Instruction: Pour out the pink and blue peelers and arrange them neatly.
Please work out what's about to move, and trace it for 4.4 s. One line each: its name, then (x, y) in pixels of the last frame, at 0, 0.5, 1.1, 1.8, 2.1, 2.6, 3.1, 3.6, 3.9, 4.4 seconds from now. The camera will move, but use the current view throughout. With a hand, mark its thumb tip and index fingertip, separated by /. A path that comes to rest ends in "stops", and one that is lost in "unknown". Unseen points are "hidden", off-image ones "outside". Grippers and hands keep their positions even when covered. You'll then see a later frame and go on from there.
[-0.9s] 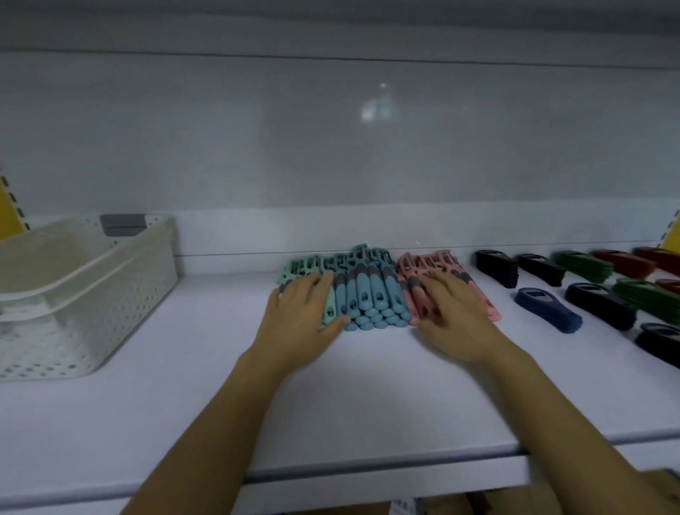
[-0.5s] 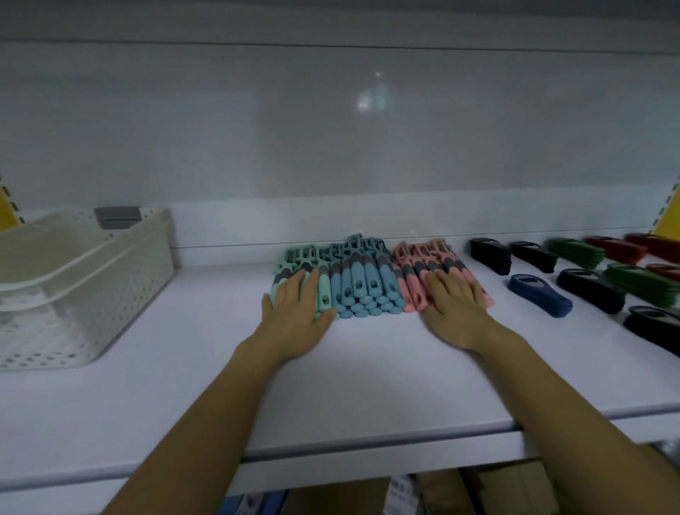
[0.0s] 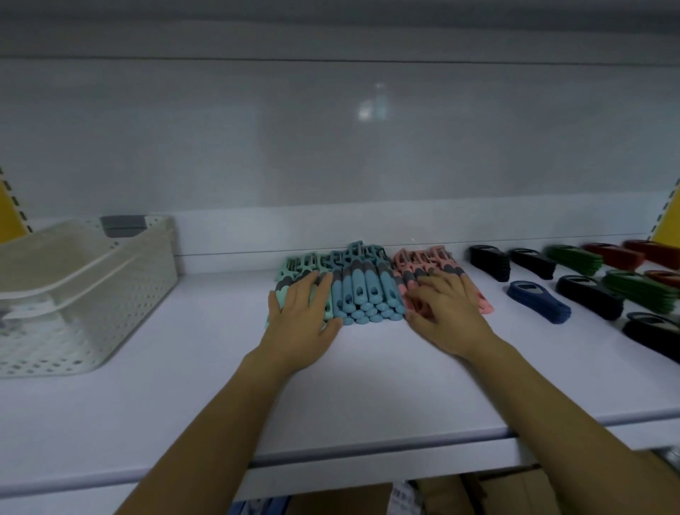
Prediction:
pink peeler with grey band: (408, 278) (414, 275) (427, 270) (405, 276) stops
left hand: (341, 311)/(328, 266) (403, 308)/(407, 287) (413, 308)/(401, 296) (404, 314)/(390, 312) (411, 311)/(394, 310) (410, 316)/(396, 314) (398, 302)/(387, 286) (387, 297)/(377, 266) (386, 296)/(379, 266) (368, 273)/(341, 248)
right hand: (405, 309)/(403, 289) (418, 296)/(411, 289) (436, 271)/(428, 264) (411, 309)/(404, 301) (411, 306)/(405, 298) (457, 294)/(462, 287) (436, 296)/(437, 273) (435, 301)/(437, 275) (435, 305)/(426, 276) (446, 292)/(455, 273)

